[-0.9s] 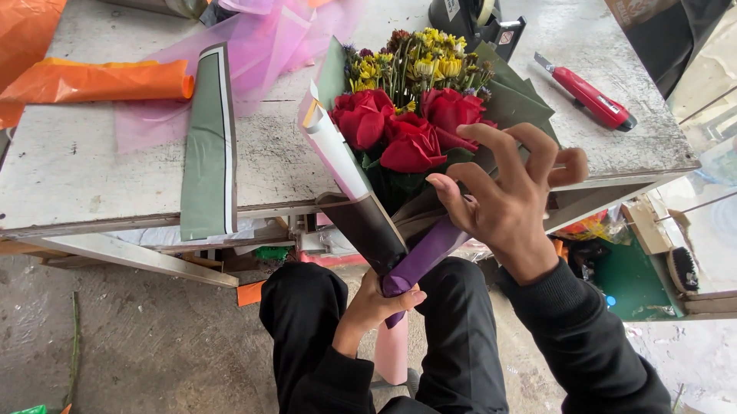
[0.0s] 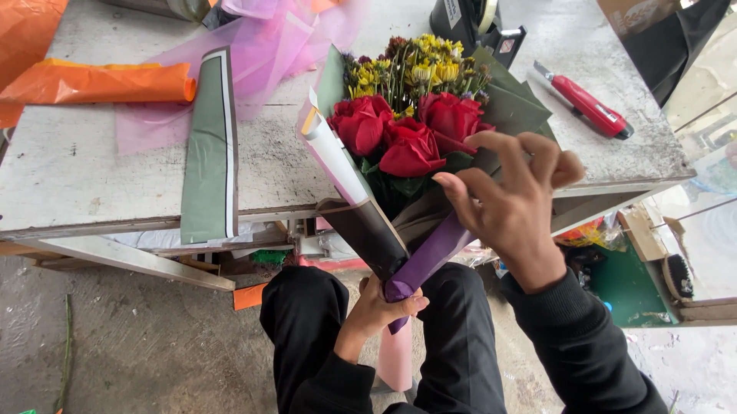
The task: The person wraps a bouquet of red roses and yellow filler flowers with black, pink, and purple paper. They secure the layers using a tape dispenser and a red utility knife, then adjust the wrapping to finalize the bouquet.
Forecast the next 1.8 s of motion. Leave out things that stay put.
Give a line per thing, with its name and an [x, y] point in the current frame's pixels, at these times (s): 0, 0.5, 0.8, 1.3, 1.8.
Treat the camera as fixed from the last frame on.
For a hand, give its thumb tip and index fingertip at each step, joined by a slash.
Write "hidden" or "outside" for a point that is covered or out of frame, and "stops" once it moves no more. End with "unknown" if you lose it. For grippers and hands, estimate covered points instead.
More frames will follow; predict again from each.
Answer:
left hand: [427, 299]/[414, 300] [423, 299]/[412, 296] [417, 298]/[409, 284] [422, 299]/[411, 301] [421, 300]/[409, 299]
right hand: [434, 174]/[466, 187] [484, 235]/[480, 242] [513, 295]/[513, 303] [522, 291]/[517, 279] [464, 265]/[467, 245]

